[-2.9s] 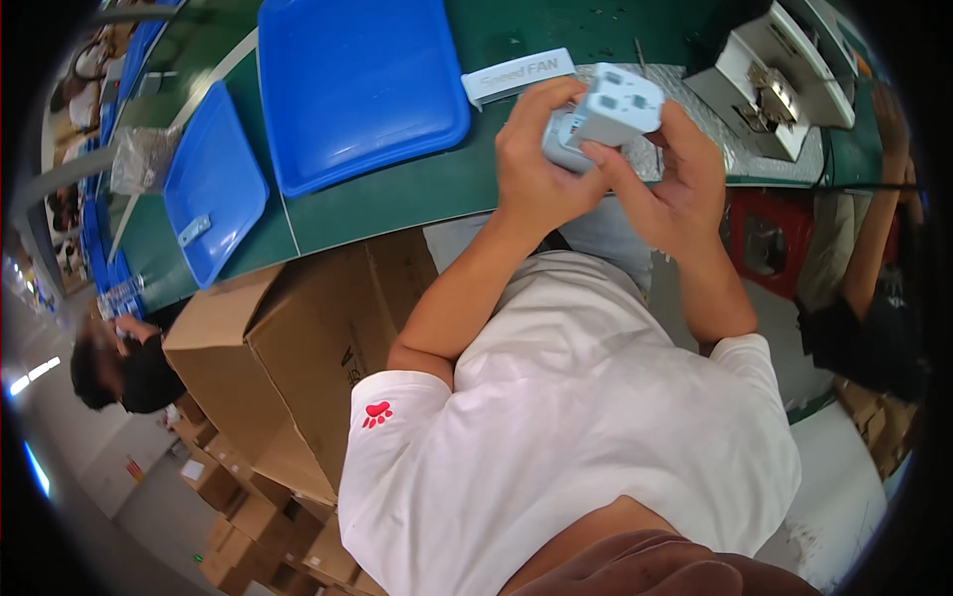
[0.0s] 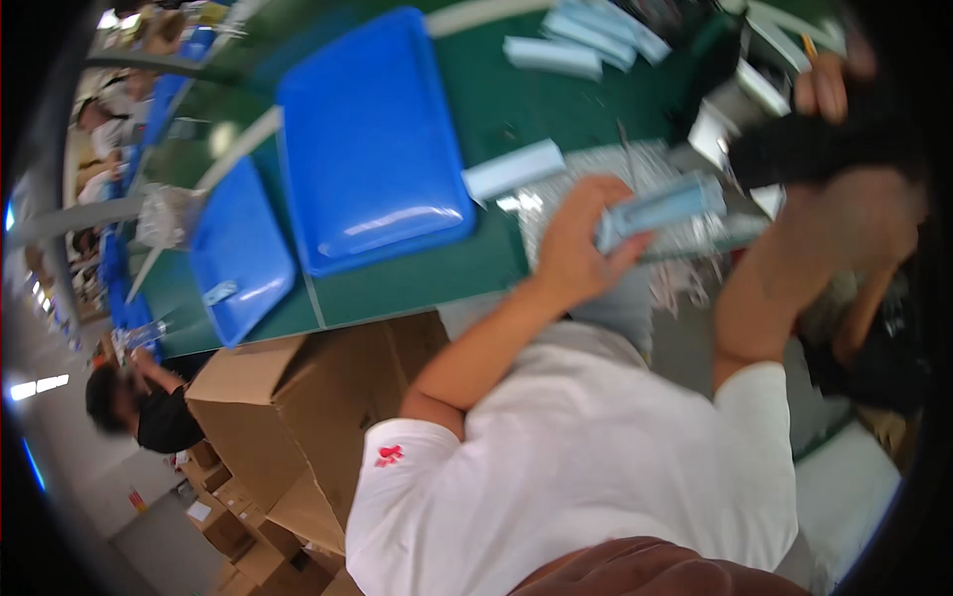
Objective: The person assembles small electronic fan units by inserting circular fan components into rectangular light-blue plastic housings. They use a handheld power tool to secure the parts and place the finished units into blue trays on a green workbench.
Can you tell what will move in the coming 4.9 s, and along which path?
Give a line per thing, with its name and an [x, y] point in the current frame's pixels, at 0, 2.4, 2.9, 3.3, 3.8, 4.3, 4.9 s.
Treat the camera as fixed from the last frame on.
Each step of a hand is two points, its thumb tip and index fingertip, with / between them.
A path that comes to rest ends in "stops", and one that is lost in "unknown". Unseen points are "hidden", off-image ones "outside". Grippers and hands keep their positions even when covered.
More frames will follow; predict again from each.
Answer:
light-blue rectangular fan handle housing: [670, 204] [680, 206] [648, 188] [665, 195] [687, 215] [683, 214] [675, 206]
black electric screwdriver: [819, 149] [815, 207] [823, 201] [829, 196] [837, 190] [825, 177] [830, 172]

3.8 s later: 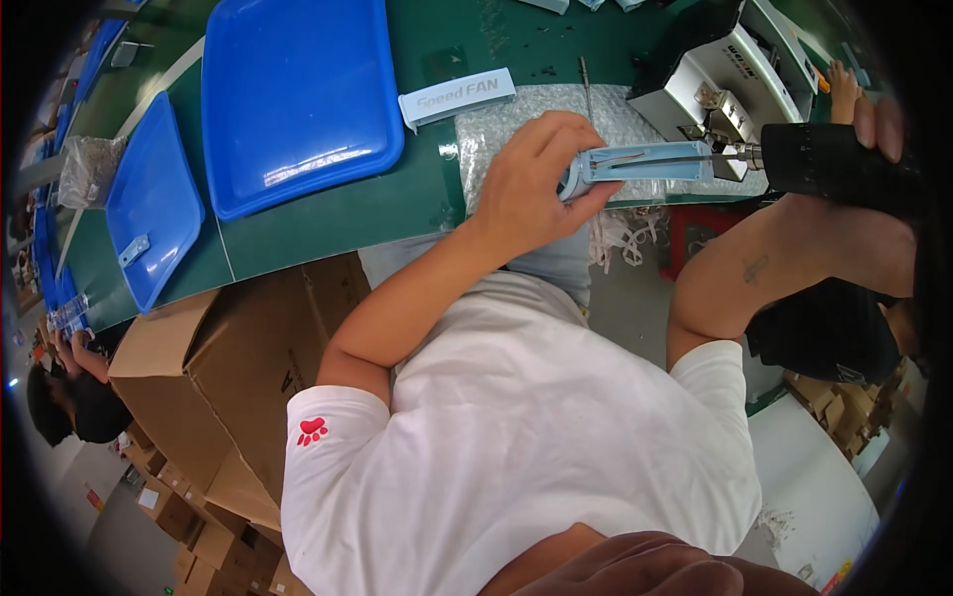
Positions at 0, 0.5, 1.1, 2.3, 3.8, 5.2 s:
light-blue rectangular fan handle housing: [652, 162] [647, 157] [651, 156] [574, 27] hidden outside
round light-blue fan head: [573, 177] [570, 173] [578, 176] [548, 141] hidden hidden
light-blue rectangular fan handle housing: [457, 97] [457, 97] [457, 97] [457, 97] [457, 97] [504, 89]
black electric screwdriver: [834, 162] [823, 153] [808, 133] [894, 218] hidden hidden
left hand: [607, 180]/[598, 145] [606, 181]/[593, 147] [603, 176]/[593, 143] [563, 87]/[551, 94] outside [130, 15]/outside

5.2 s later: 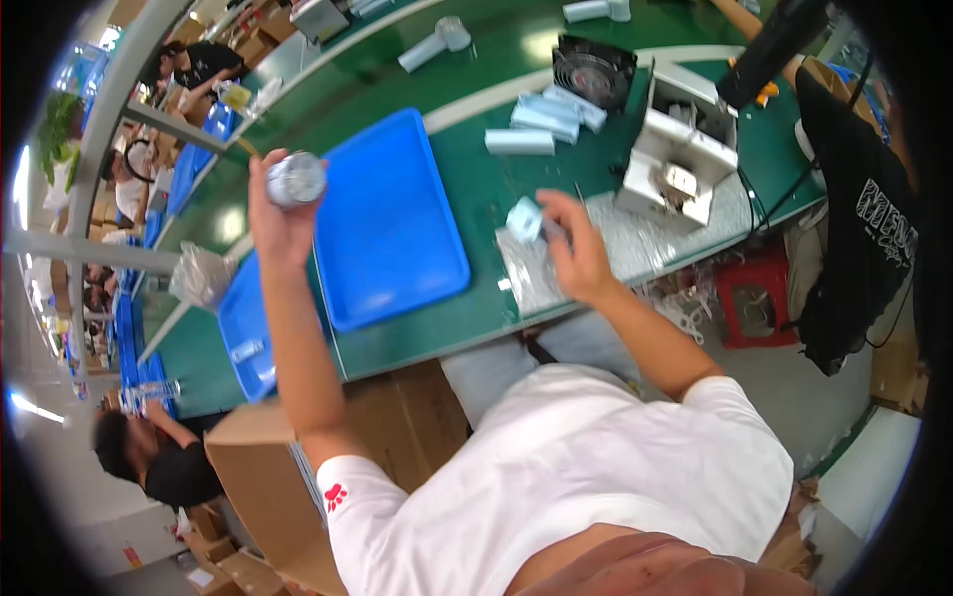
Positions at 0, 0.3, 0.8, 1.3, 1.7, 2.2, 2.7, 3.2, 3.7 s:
light-blue rectangular fan handle housing: [530, 222] [617, 232] [619, 218] [615, 242] [614, 216] [577, 236] [574, 234] [569, 240] [569, 247]
round light-blue fan head: [296, 179] [522, 291] [539, 291] [529, 277] [518, 264] [539, 272] [541, 266] [547, 269] [550, 277]
left hand: [260, 164]/[287, 154] [509, 264]/[518, 267] [551, 277]/[550, 272] [543, 268]/[542, 265] [543, 269]/[540, 264] [576, 295]/[541, 244] [577, 285]/[540, 225] [574, 269]/[551, 231] [581, 271]/[560, 233]
right hand: [553, 233]/[544, 196] [627, 223]/[602, 196] [636, 229]/[637, 185] [651, 239]/[623, 188] [620, 234]/[605, 211] [577, 259]/[569, 241] [563, 266]/[563, 239] [560, 267]/[564, 240] [567, 270]/[569, 244]

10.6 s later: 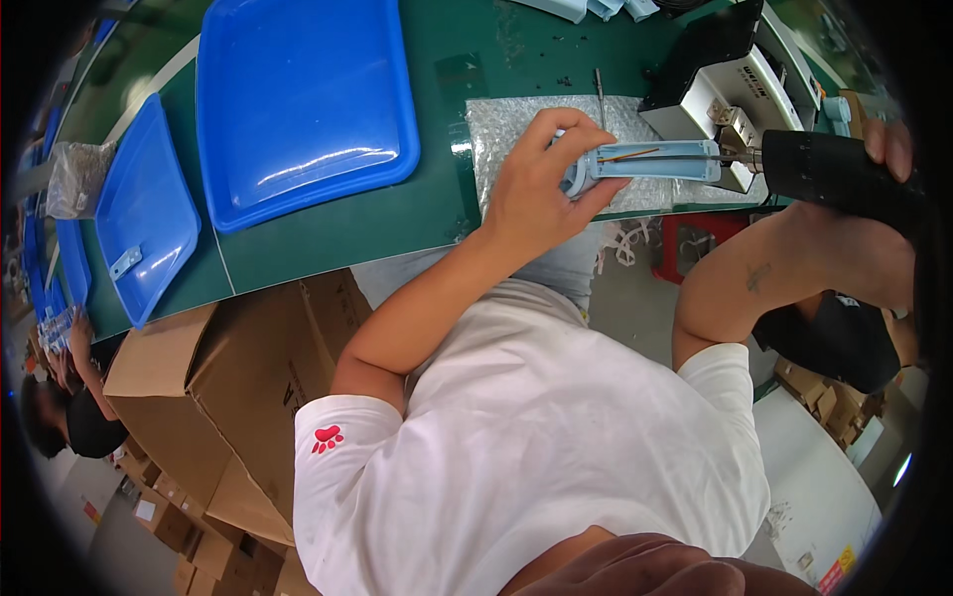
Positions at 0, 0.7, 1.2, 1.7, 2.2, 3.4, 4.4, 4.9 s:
light-blue rectangular fan handle housing: [658, 161] [658, 167] [647, 145] outside hidden hidden hidden hidden
round light-blue fan head: [576, 174] [577, 176] [574, 166] outside hidden hidden hidden hidden
left hand: [615, 183]/[612, 144] [617, 186]/[610, 144] [615, 178]/[604, 139] outside [400, 202]/[404, 195] [520, 156]/[548, 139] [491, 139]/[529, 144] [491, 141]/[531, 147]

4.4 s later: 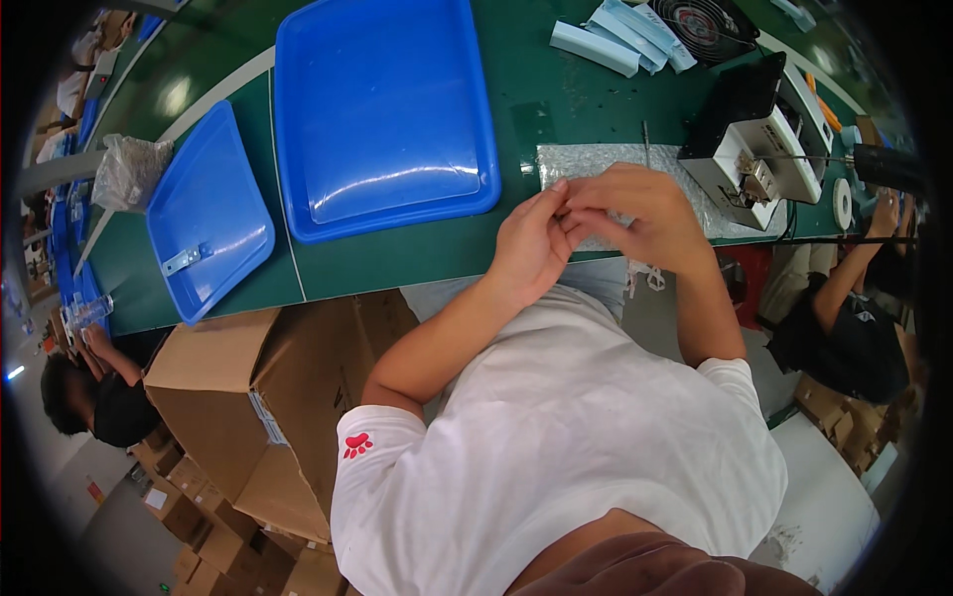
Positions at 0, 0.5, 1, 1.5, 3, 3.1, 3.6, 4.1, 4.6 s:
bunch of tiny black screws: hidden [556, 220] [553, 222] [550, 230] [531, 232] [532, 233] [535, 232] [537, 225] [535, 234]
left hand: [555, 180]/[586, 185] [556, 182]/[588, 187] [551, 182]/[585, 184] [545, 194]/[579, 184] [522, 185]/[562, 179] [517, 185]/[557, 177] [527, 186]/[568, 183] [525, 183]/[561, 181] [528, 187]/[566, 188]
right hand: [590, 212]/[578, 198] [603, 125]/[607, 114] [602, 119]/[607, 113] [607, 150]/[607, 129] [528, 117]/[529, 109] [547, 190]/[542, 181] [612, 91]/[617, 85] [573, 198]/[571, 191] [636, 83]/[638, 75]

